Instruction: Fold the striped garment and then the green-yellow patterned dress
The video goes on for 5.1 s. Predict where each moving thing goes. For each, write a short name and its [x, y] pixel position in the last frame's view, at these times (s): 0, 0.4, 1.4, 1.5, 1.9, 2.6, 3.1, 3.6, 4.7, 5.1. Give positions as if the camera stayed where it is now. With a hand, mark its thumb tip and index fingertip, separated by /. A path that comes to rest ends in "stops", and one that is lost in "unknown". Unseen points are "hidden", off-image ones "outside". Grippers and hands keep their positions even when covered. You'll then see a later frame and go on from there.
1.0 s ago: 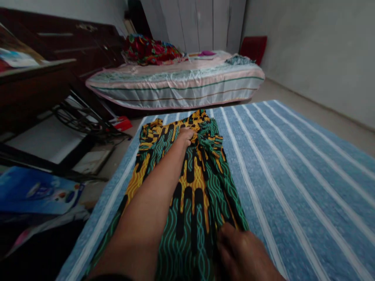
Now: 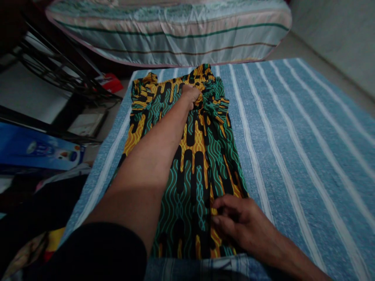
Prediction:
green-yellow patterned dress: [183, 156] [184, 159] [181, 155] [182, 152] [173, 145] [171, 158] [173, 163] [171, 163] [172, 170] [173, 165]
left hand: [202, 94]/[202, 90] [203, 92]/[200, 89] [202, 89]/[198, 87] [201, 86]/[195, 83] [209, 156]/[206, 159] [212, 224]/[204, 230] [214, 225]/[206, 240] [217, 225]/[207, 242] [228, 229]/[215, 234] [207, 224]/[204, 229]
right hand: [216, 220]/[212, 216] [217, 235]/[217, 243] unknown

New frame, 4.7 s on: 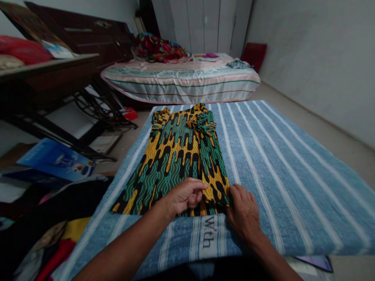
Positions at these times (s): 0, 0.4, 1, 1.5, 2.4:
left hand: [208, 188]/[201, 192] [198, 196]/[196, 201] [199, 206]/[202, 209] [195, 209]/[198, 213] [208, 207]/[208, 209]
right hand: [232, 203]/[229, 188] [235, 206]/[231, 197] [235, 206]/[232, 194] [235, 206]/[229, 196] [234, 207]/[228, 198]

